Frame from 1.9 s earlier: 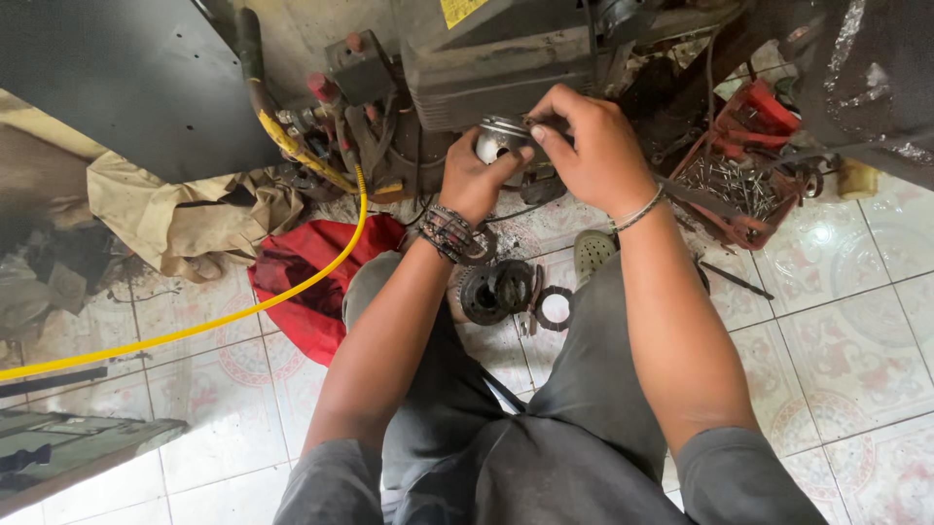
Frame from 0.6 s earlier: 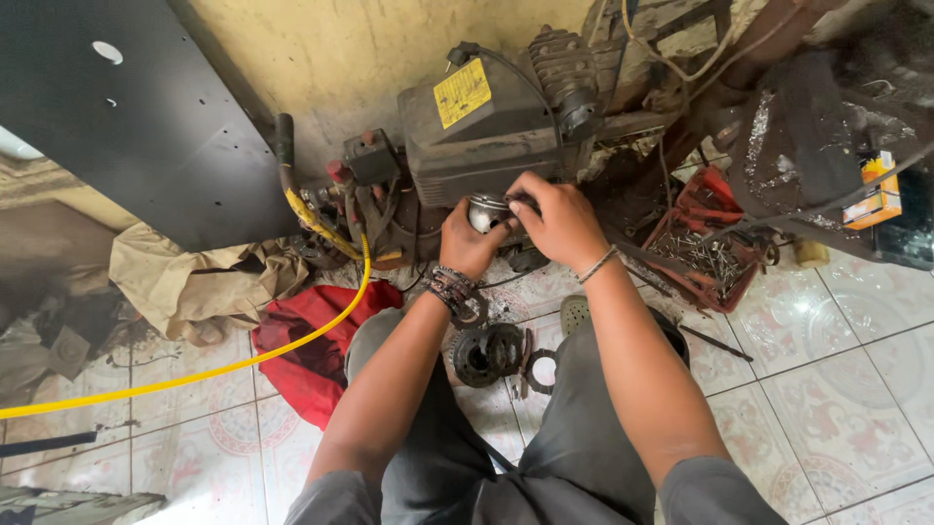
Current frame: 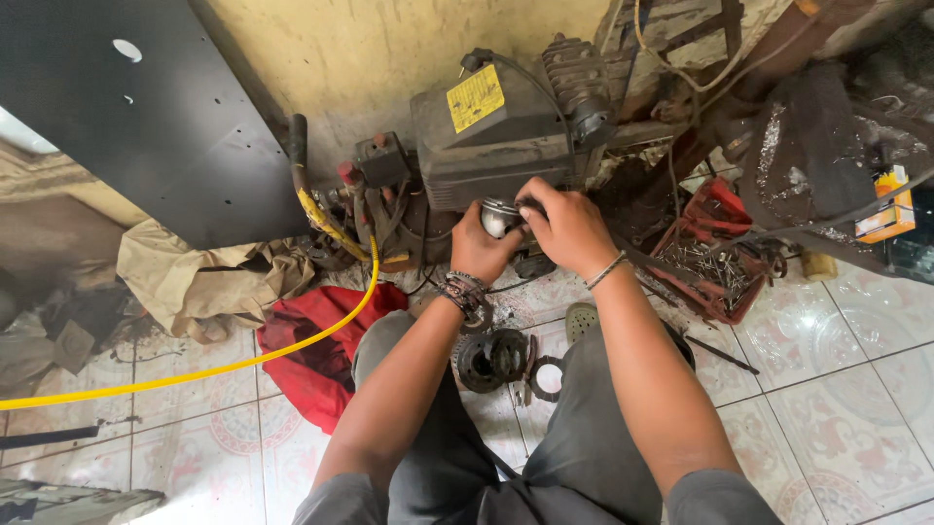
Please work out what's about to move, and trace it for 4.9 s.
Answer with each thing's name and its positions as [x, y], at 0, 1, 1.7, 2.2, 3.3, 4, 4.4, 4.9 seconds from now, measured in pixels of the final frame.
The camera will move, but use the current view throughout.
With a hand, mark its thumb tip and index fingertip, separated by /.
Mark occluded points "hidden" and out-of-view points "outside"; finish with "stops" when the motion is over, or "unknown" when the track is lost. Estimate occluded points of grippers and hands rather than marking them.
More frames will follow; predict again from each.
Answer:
long dark hacksaw blade: [632, 254] [632, 257] [642, 256] [638, 257] [644, 256] [651, 258] [643, 252] [637, 259]

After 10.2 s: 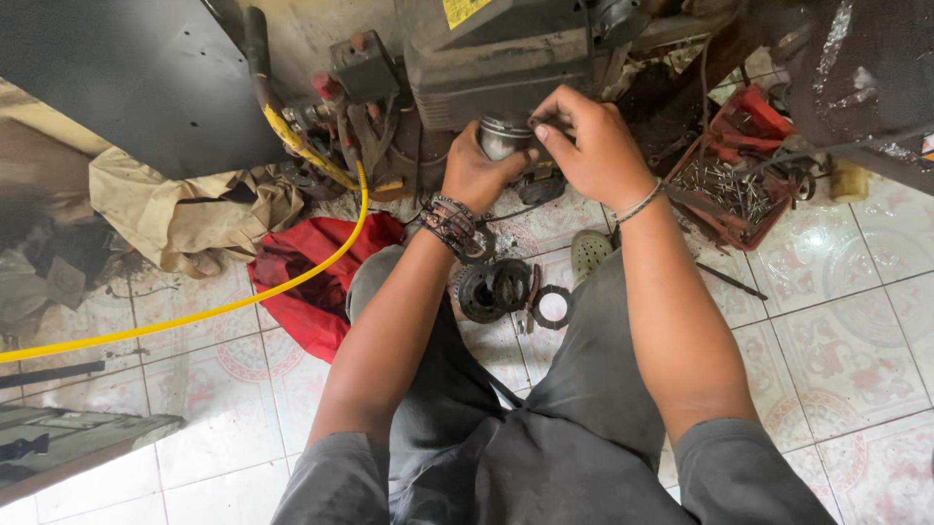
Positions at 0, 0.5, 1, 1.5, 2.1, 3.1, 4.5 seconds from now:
left hand: [536, 160]/[511, 139] [537, 155]/[513, 137] [535, 158]/[509, 143] [531, 162]/[510, 142] [528, 161]/[503, 150] [529, 160]/[504, 143] [525, 162]/[493, 151]

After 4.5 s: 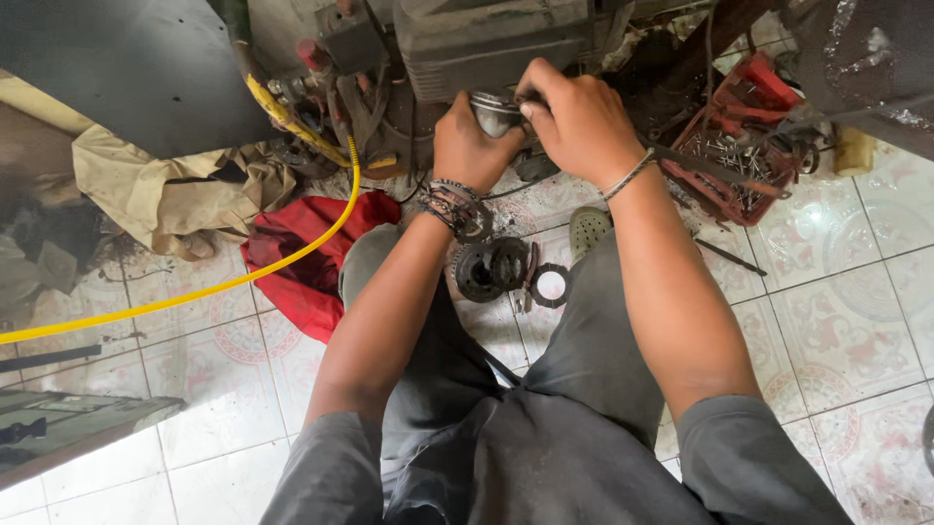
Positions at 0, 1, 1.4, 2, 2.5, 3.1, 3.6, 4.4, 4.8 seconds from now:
left hand: [522, 133]/[489, 121] [523, 138]/[500, 119] [522, 132]/[506, 114] [527, 130]/[512, 113] [522, 138]/[519, 124] [525, 139]/[516, 127] [525, 136]/[511, 124] [505, 127]/[508, 98] [520, 133]/[517, 107]
right hand: [532, 119]/[530, 104] [539, 114]/[539, 110] [538, 110]/[533, 105] [538, 111]/[536, 104] [533, 114]/[529, 109] [536, 113]/[531, 109] [534, 107]/[529, 101] [534, 96]/[533, 91] [530, 107]/[524, 99]

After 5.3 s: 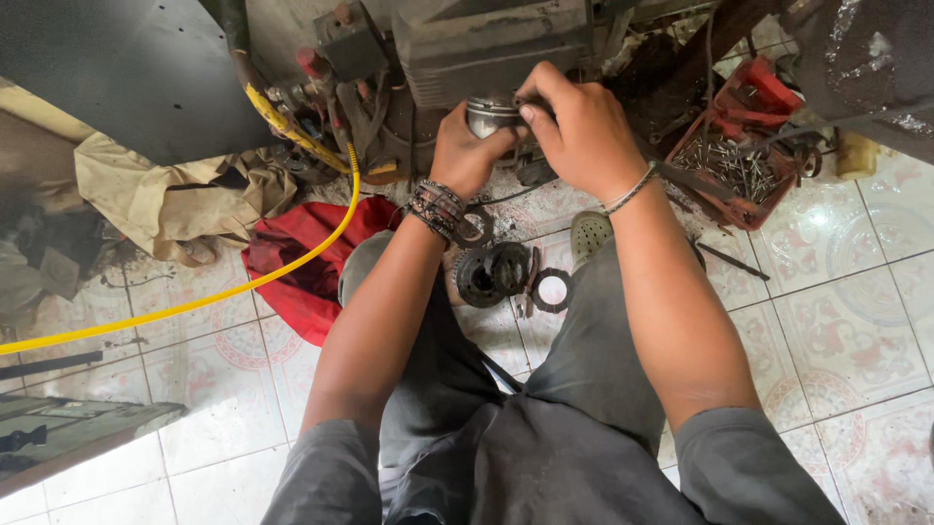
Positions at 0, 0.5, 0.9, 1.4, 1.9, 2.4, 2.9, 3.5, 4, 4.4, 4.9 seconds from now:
left hand: [526, 135]/[511, 118] [524, 138]/[505, 118] [529, 135]/[511, 115] [527, 133]/[506, 115] [529, 131]/[503, 114] [528, 143]/[500, 129] [530, 143]/[500, 132] [524, 139]/[498, 127] [523, 143]/[496, 131] stops

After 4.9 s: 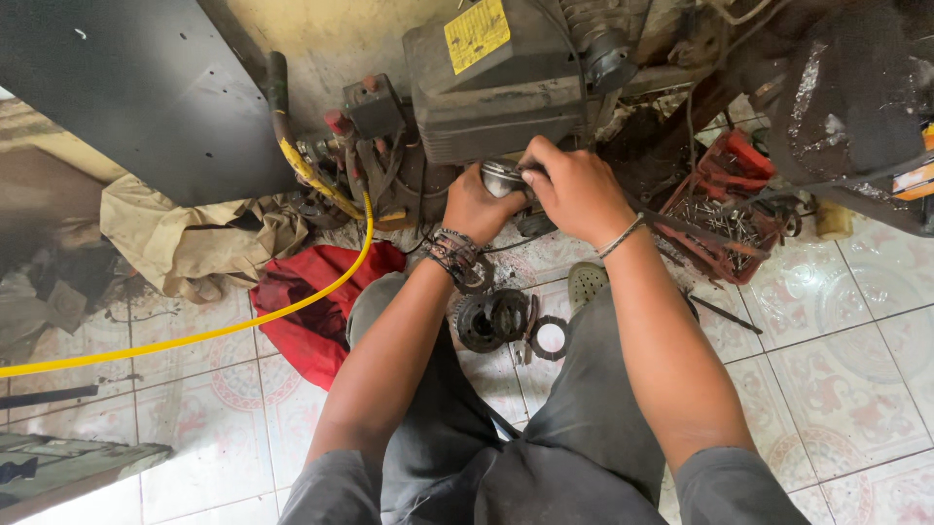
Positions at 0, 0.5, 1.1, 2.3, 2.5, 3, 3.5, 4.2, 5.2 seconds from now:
left hand: [532, 204]/[504, 191] [531, 204]/[501, 191] [533, 209]/[505, 192] [530, 211]/[499, 193] [528, 209]/[499, 191] [523, 195]/[506, 185] [522, 186]/[510, 185] [535, 197]/[524, 194] [529, 201]/[515, 195]

